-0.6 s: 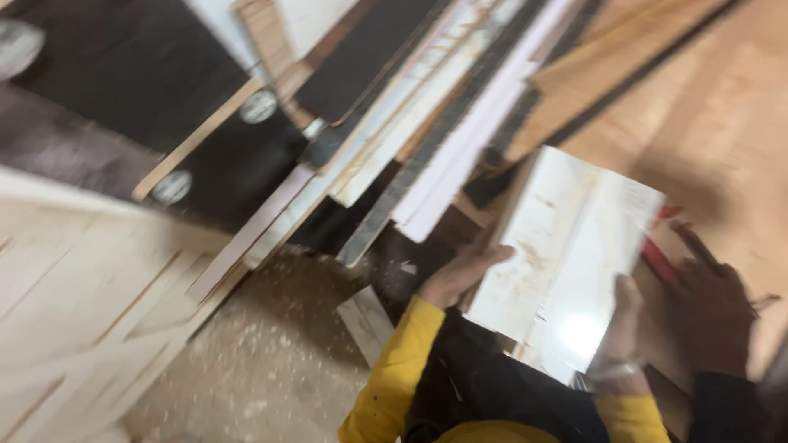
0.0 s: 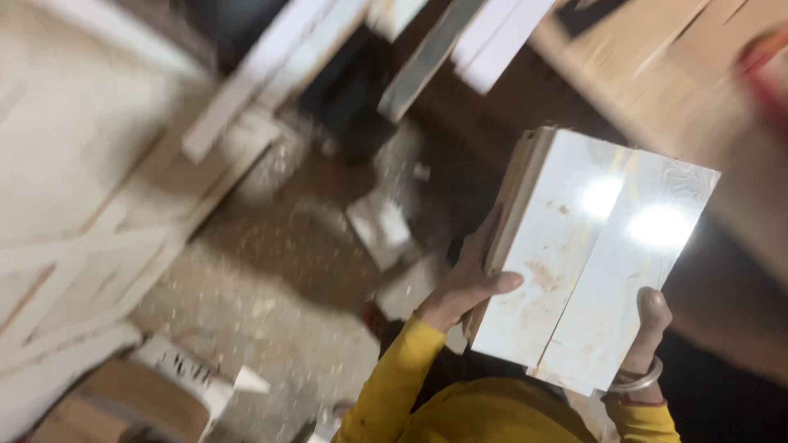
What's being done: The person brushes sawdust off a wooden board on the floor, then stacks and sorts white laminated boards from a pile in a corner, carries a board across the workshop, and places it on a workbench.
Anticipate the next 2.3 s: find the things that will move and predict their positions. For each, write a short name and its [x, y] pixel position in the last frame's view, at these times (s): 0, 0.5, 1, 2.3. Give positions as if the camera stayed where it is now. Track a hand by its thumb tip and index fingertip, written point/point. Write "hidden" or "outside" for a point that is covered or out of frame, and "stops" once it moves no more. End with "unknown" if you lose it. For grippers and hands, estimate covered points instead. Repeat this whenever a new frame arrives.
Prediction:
stack of white laminated boards: [593, 261] [392, 303] [376, 232] [377, 303]
left hand: [519, 281]/[496, 208] [373, 325]/[360, 292] [377, 241]/[382, 238] [426, 344]/[422, 339]
right hand: [648, 294]/[607, 251] [443, 288]/[420, 297] [389, 213]/[385, 215] [411, 349]/[393, 326]

